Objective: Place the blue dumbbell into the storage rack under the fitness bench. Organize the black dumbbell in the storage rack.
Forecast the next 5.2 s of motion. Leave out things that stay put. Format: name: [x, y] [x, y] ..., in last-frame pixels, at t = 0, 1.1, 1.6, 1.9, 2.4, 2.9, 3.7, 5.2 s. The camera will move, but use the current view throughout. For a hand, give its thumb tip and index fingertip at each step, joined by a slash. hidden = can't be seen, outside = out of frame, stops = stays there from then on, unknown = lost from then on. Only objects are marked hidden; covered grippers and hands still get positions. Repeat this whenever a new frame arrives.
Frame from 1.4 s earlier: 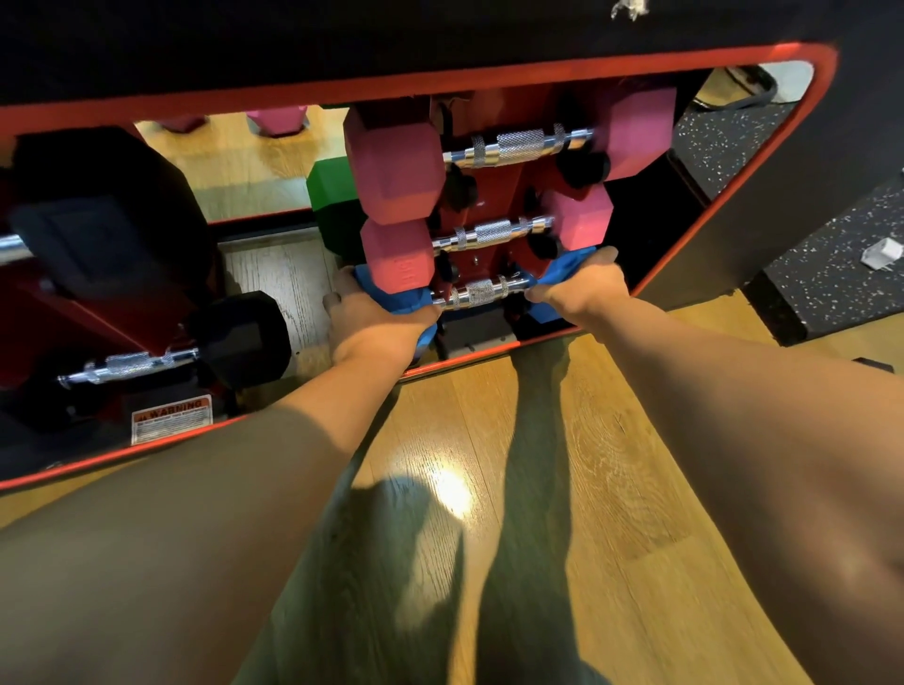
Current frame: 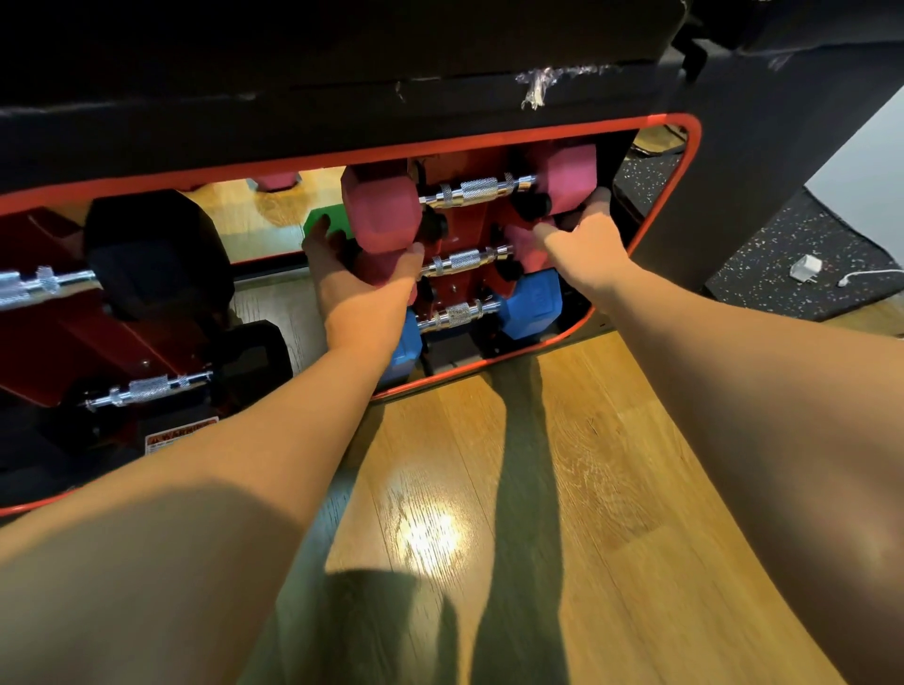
large black hex dumbbell: [14, 290] [14, 290] [14, 290] [14, 290] [14, 290] [23, 288] [40, 284] [40, 284]
left hand: [419, 251]/[343, 222] [438, 210]/[351, 186] unknown
right hand: [537, 222]/[582, 194] [542, 173]/[586, 168] unknown

